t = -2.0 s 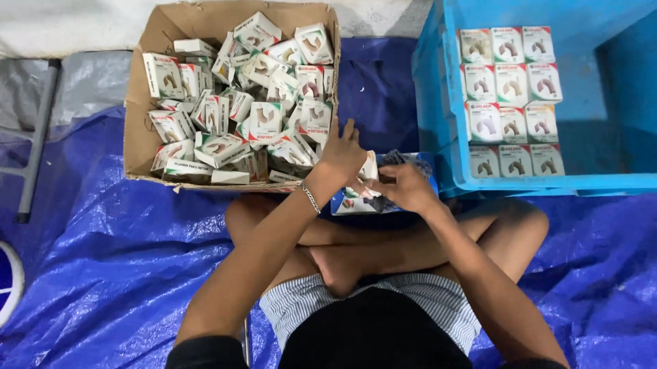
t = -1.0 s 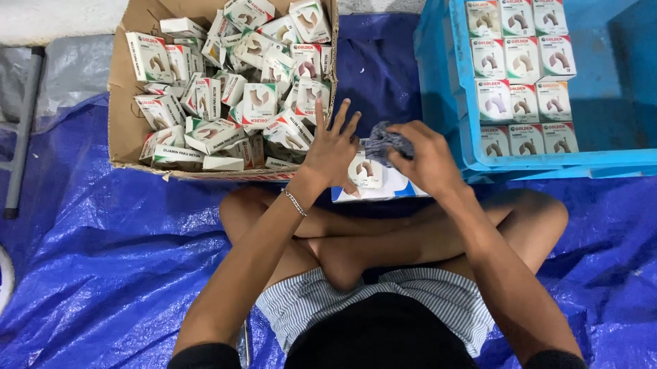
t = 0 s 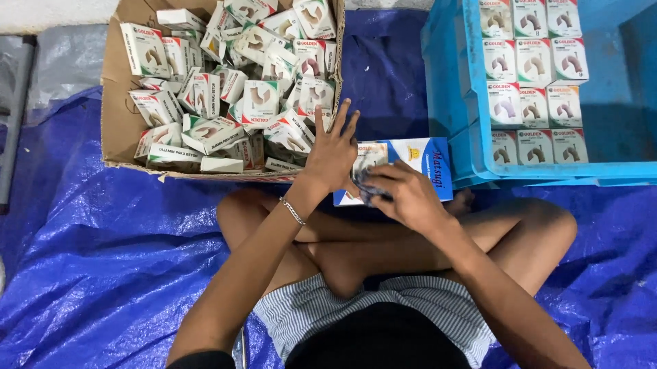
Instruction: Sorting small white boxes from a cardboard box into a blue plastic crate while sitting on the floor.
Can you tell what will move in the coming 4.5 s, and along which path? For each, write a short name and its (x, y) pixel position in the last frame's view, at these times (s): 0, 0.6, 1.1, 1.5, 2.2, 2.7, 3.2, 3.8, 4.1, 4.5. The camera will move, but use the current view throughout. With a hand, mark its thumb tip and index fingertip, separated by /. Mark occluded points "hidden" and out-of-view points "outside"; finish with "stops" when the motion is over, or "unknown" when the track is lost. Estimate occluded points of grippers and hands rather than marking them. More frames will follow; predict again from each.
blue-grey wiping cloth: (372, 184) (377, 185) (363, 176) (378, 162) (372, 160) (392, 169) (394, 183) (396, 186) (377, 177) (394, 183)
right hand: (371, 200)/(365, 183) (379, 195)/(367, 181) (369, 179)/(354, 174) (379, 161)/(372, 148) (366, 163)/(363, 151) (378, 158)/(378, 147) (381, 170)/(384, 156) (384, 169)/(386, 157) (361, 168)/(362, 153) (386, 176)/(382, 153)

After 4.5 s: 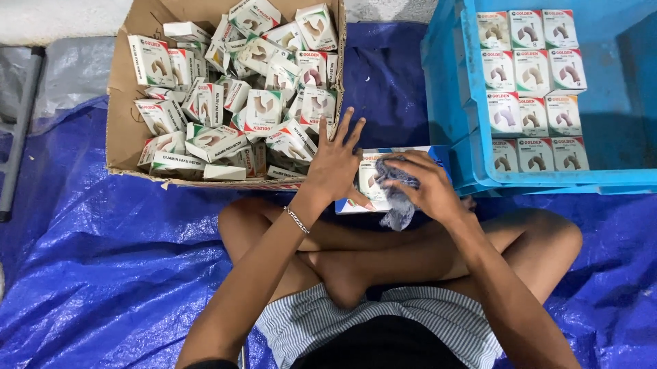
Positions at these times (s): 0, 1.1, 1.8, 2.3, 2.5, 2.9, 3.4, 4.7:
blue-grey wiping cloth: (396, 191) (384, 191) (387, 192) (379, 191) (391, 188) (378, 193) (376, 178) (402, 173)
right hand: (388, 184)/(384, 160) (376, 202)/(369, 183) (386, 205)/(379, 191) (371, 202)/(361, 189) (388, 200)/(379, 182) (375, 210)/(371, 175) (375, 186)/(371, 165) (395, 155)/(402, 143)

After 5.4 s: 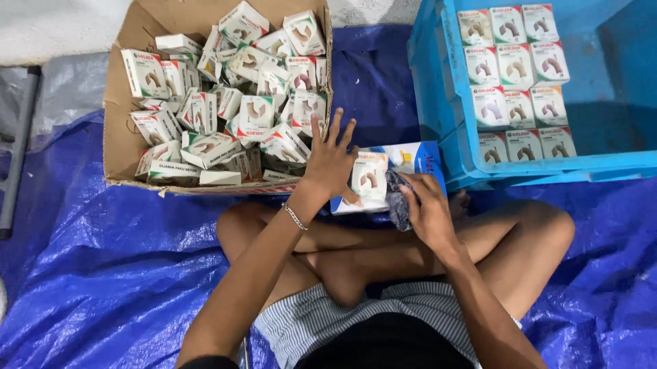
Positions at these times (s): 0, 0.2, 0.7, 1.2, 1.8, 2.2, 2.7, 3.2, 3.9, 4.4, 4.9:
blue-grey wiping cloth: (397, 199) (406, 180) (400, 182) (397, 180) (398, 188) (396, 163) (398, 187) (397, 198) (390, 165) (391, 200) (386, 169)
left hand: (357, 204)/(355, 151) (374, 193)/(348, 154) (372, 197)/(356, 172) (365, 189)/(363, 160) (365, 193)/(362, 159) (365, 190)/(362, 158) (363, 193)/(363, 159) (364, 191)/(362, 159) (357, 186)/(365, 159) (367, 200)/(358, 152) (363, 199)/(358, 155)
right hand: (402, 188)/(398, 172) (419, 169)/(414, 153) (395, 209)/(396, 169) (400, 182)/(399, 168) (392, 194)/(400, 171) (392, 157)/(396, 144) (390, 181)/(394, 172) (388, 192)/(393, 183) (382, 160)/(382, 151) (388, 197)/(386, 184) (381, 167)/(384, 159)

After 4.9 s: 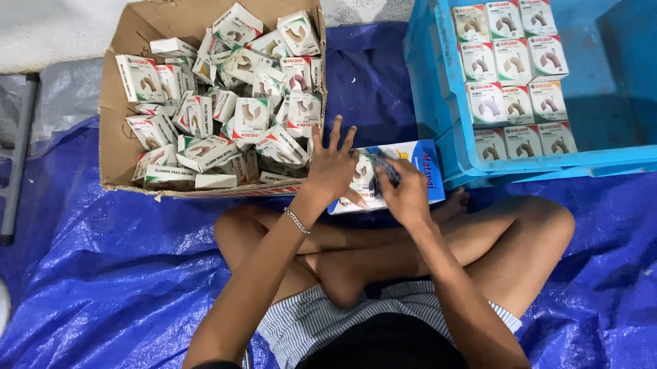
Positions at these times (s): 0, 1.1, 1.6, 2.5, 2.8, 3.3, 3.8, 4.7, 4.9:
blue-grey wiping cloth: (383, 169) (385, 199) (387, 167) (394, 177) (401, 205) (402, 166) (403, 175) (392, 203) (396, 188)
left hand: (361, 200)/(355, 155) (364, 205)/(355, 154) (364, 187)/(365, 160) (365, 200)/(362, 165) (366, 202)/(363, 164) (362, 197)/(375, 168) (371, 201)/(352, 163) (355, 202)/(369, 156) (357, 202)/(370, 156)
right hand: (377, 168)/(381, 159) (376, 194)/(375, 186) (376, 160)/(377, 147) (389, 169)/(390, 159) (393, 200)/(392, 190) (405, 162)/(406, 153) (402, 169)/(404, 155) (387, 196)/(387, 185) (385, 187)/(386, 173)

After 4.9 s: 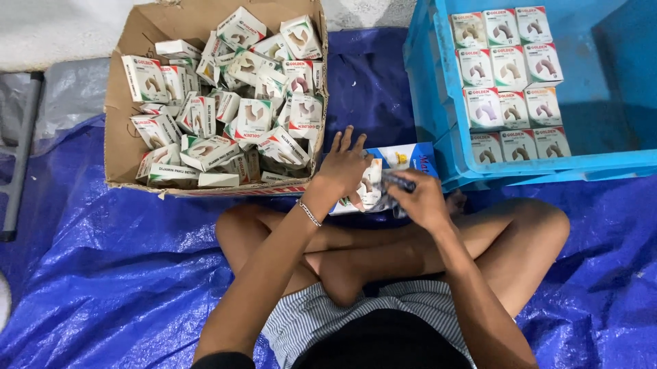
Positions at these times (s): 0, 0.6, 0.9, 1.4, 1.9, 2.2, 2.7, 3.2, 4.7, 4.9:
small white Golden box with orange corner: (369, 181) (362, 178) (360, 167) (403, 140) (517, 98) (553, 89) (547, 102) (530, 103) (519, 105) (519, 105)
blue-grey wiping cloth: (395, 189) (390, 164) (388, 172) (378, 175) stops
left hand: (356, 202)/(370, 158) (352, 208)/(348, 155) (353, 202)/(344, 141) (394, 179)/(383, 109) (490, 140)/(492, 68) (526, 127)/(530, 56) (527, 132)/(518, 87) (508, 124)/(503, 108) (335, 134)/(335, 121) (295, 144)/(292, 129)
right hand: (384, 187)/(386, 174) (395, 156)/(399, 146) (377, 168)/(374, 161) (415, 187)/(432, 95) (536, 135)/(530, 53) (570, 116)/(561, 48) (556, 122)/(539, 75) (538, 121)/(523, 89) (341, 119)/(337, 123) (303, 129)/(300, 121)

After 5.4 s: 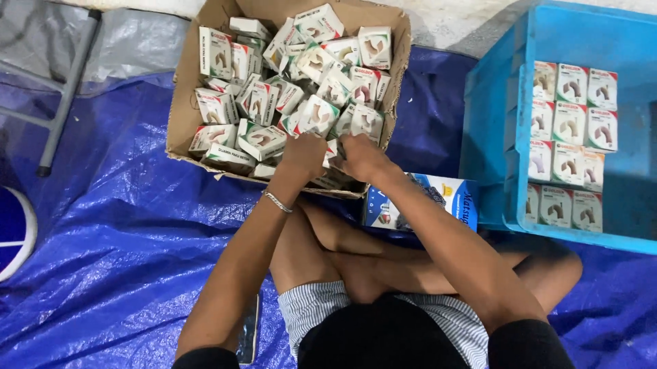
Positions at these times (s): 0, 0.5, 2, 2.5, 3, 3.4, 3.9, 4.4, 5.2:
blue-grey wiping cloth: (423, 195) (423, 195) (447, 213) (415, 195) (426, 193) (430, 210) (424, 223) (418, 226) (434, 209)
small white Golden box with red and green corners: (328, 153) (364, 154) (416, 206) (408, 202) (412, 203) stops
left hand: (322, 172)/(316, 159) (374, 171)/(352, 124) (402, 227)/(415, 174) (399, 221)/(404, 179) (397, 225)/(405, 181) stops
right hand: (338, 161)/(343, 143) (362, 140)/(371, 130) (456, 220)/(457, 202) (416, 203)/(418, 185) (428, 204)/(427, 183) (427, 218)/(427, 206) (413, 229)/(426, 217) (409, 226)/(419, 221) (431, 210)/(442, 207)

